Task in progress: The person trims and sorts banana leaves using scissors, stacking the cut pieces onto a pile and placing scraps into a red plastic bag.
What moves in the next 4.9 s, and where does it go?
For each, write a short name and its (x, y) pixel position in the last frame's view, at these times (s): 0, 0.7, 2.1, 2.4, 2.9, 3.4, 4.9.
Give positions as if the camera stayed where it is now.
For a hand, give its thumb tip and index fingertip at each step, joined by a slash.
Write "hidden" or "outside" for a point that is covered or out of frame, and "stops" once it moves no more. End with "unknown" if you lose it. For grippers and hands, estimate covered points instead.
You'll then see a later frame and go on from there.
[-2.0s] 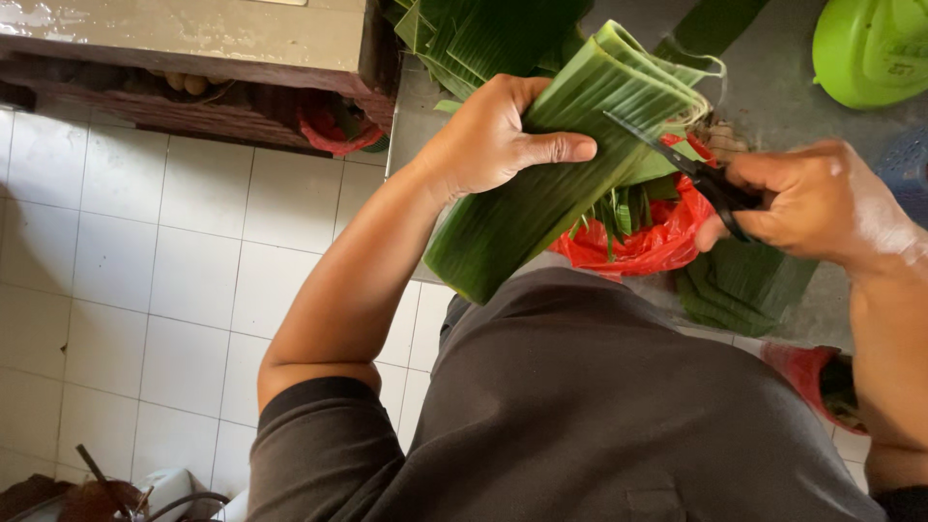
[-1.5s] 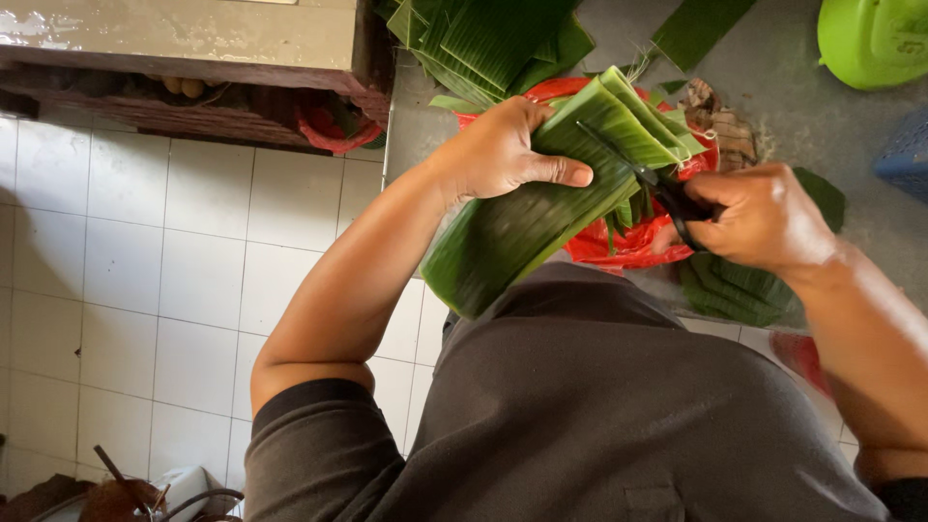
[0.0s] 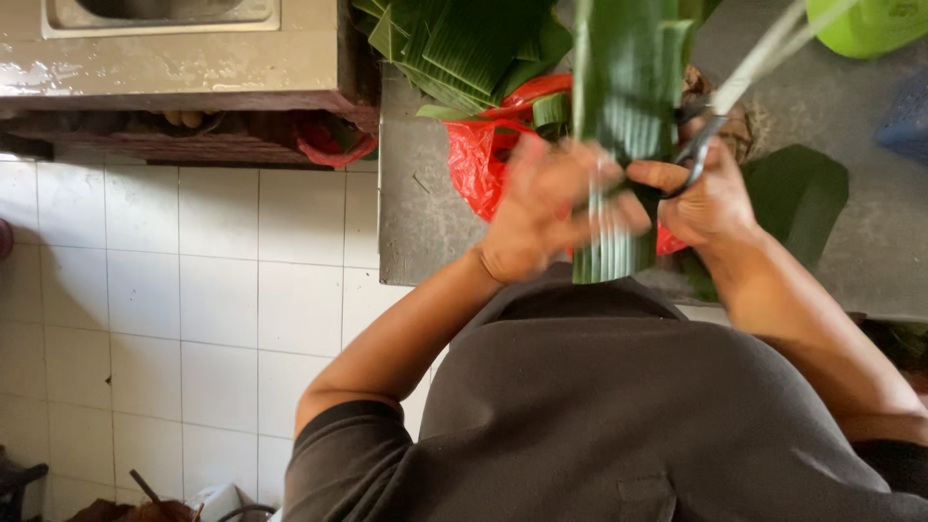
black-handled scissors: (718, 113) (715, 155) (645, 193) (686, 179) (648, 187) (642, 193) (647, 177)
banana leaf stack with trimmed corners: (624, 130) (560, 125) (567, 221) (567, 200) (569, 177) (575, 200) (567, 177)
left hand: (606, 226)/(640, 210) (554, 129)/(561, 103) (597, 212)/(597, 176) (597, 177)/(581, 146) (593, 138)/(586, 112) (607, 164)/(600, 137) (578, 137)/(575, 115)
right hand: (637, 169)/(645, 116) (764, 181)/(711, 161) (653, 244)/(676, 224) (663, 232)/(675, 226) (663, 230)/(676, 219) (660, 229)/(664, 218) (686, 216)/(670, 204)

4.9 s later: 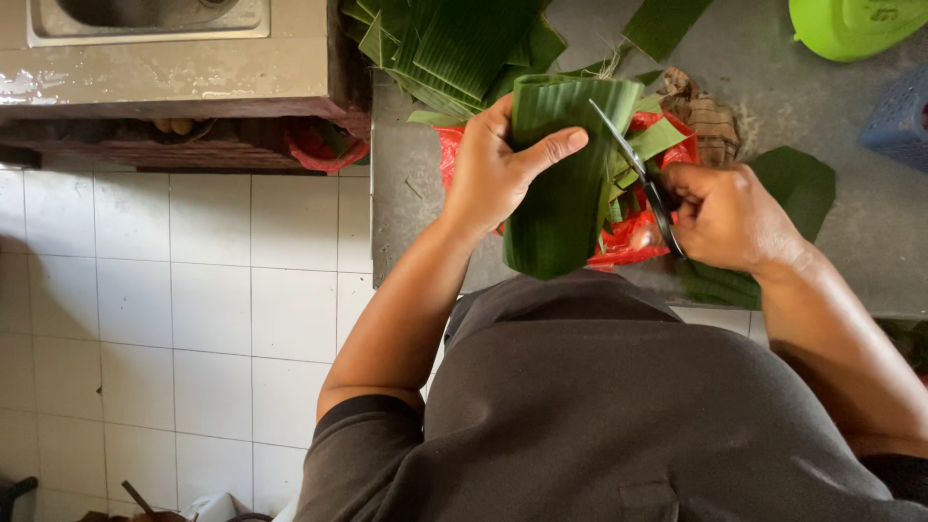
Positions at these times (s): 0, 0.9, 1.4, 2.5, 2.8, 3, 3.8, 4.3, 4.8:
black-handled scissors: (645, 177) (654, 166) (710, 181) (781, 245) (814, 258) (812, 249) (810, 255) (823, 246) (804, 268)
banana leaf stack with trimmed corners: (566, 177) (555, 171) (583, 177) (752, 222) stops
bunch of rectangular banana leaves: (467, 41) (467, 41) (467, 41) (467, 41) (467, 41) (467, 41) (460, 4) (499, 149) (503, 151)
left hand: (578, 137)/(575, 115) (523, 98)/(544, 84) (451, 117)/(517, 76) (421, 85)/(424, 75) (449, 73)/(409, 48) (473, 72)/(411, 33) (436, 27)/(428, 3) (477, 190)/(476, 178) (480, 170)/(439, 144)
right hand: (683, 215)/(667, 204) (634, 212)/(626, 212) (646, 202)/(650, 179) (750, 278)/(776, 255) (786, 255)/(790, 257) (786, 261)/(792, 260) (788, 250)/(827, 265) (798, 231)/(834, 250) (770, 244)/(792, 255)

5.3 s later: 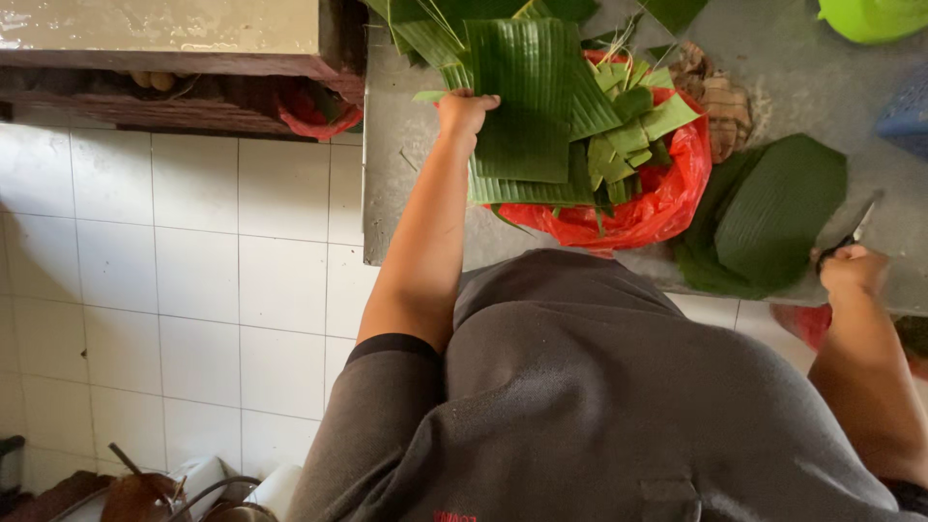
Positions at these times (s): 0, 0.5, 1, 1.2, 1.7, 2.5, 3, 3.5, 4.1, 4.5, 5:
black-handled scissors: (850, 239) (820, 255) (865, 253) stops
bunch of rectangular banana leaves: (525, 113) (508, 106) (530, 107) (522, 118) (530, 121) (567, 131) (586, 124) (596, 114) (591, 111) (594, 119) (603, 102)
left hand: (498, 98)/(477, 95) (471, 96)/(467, 78) (492, 90)/(489, 73) (493, 117)/(478, 106) (504, 170)/(469, 137) (444, 68)/(530, 35) (464, 101)/(551, 83) (565, 152)/(564, 100) (506, 109)/(581, 96) (553, 134)/(592, 134) (571, 132)/(558, 81)
right hand: (819, 243)/(831, 252) (815, 228)/(832, 234) (621, 170)/(629, 165) (580, 173)/(592, 169) (576, 171)/(579, 149) (662, 64)/(667, 31) (646, 119)/(661, 64) (640, 109)/(654, 70) (654, 121)/(685, 56) (576, 165)/(606, 123) (623, 122)/(647, 108)

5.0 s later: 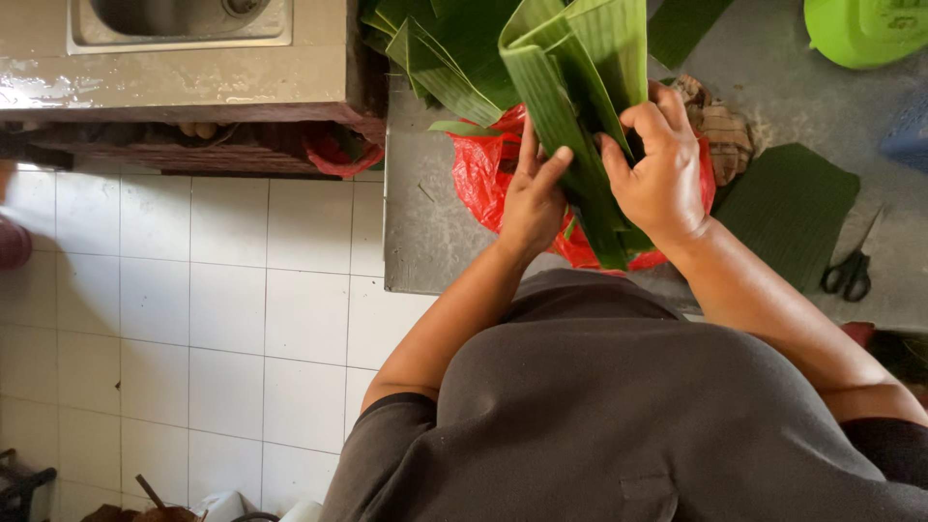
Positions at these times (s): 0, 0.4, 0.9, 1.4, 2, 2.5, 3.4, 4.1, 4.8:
bunch of rectangular banana leaves: (587, 123) (566, 122) (526, 93) (549, 100) (561, 149) (593, 154) (594, 154) (599, 166) (605, 164)
narrow dark banana leaf strip: hidden hidden hidden hidden hidden (507, 173) (539, 216) (387, 173) (404, 203)
left hand: (560, 151)/(546, 107) (556, 145)/(549, 118) (503, 98)/(495, 78) (546, 125)/(546, 109) (520, 131)/(551, 109) (502, 126)/(544, 124) (538, 150)/(523, 118) (379, 146)/(345, 130) (525, 166)/(494, 145)
right hand: (606, 140)/(627, 127) (609, 133)/(636, 92) (763, 60)/(677, 66) (806, 59)/(689, 60) (632, 120)/(637, 89) (651, 96)/(659, 77) (649, 143)/(661, 125) (800, 84)/(845, 53) (664, 167)/(696, 144)

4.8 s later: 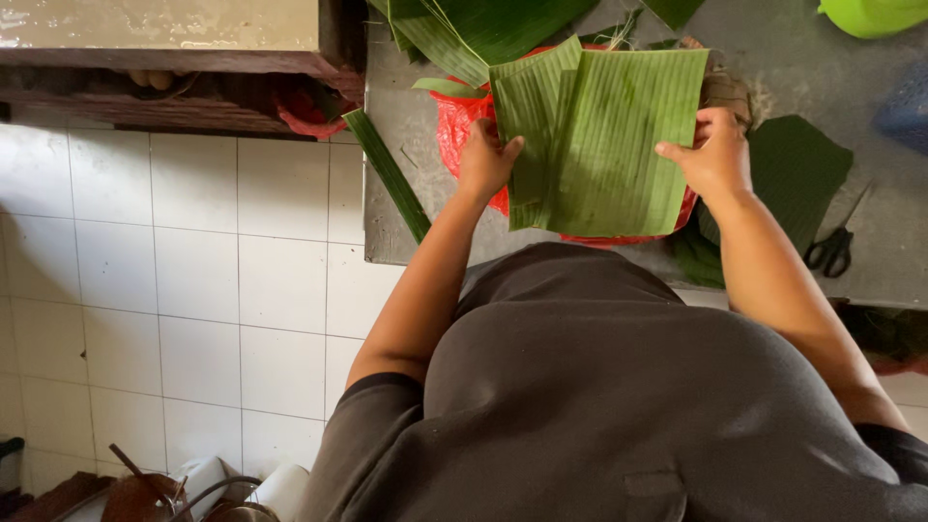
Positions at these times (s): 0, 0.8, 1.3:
left hand: (518, 141)/(487, 118) (560, 127)/(557, 98) (561, 152)/(539, 129)
right hand: (662, 147)/(696, 123) (667, 157)/(668, 137) (639, 154)/(656, 125)

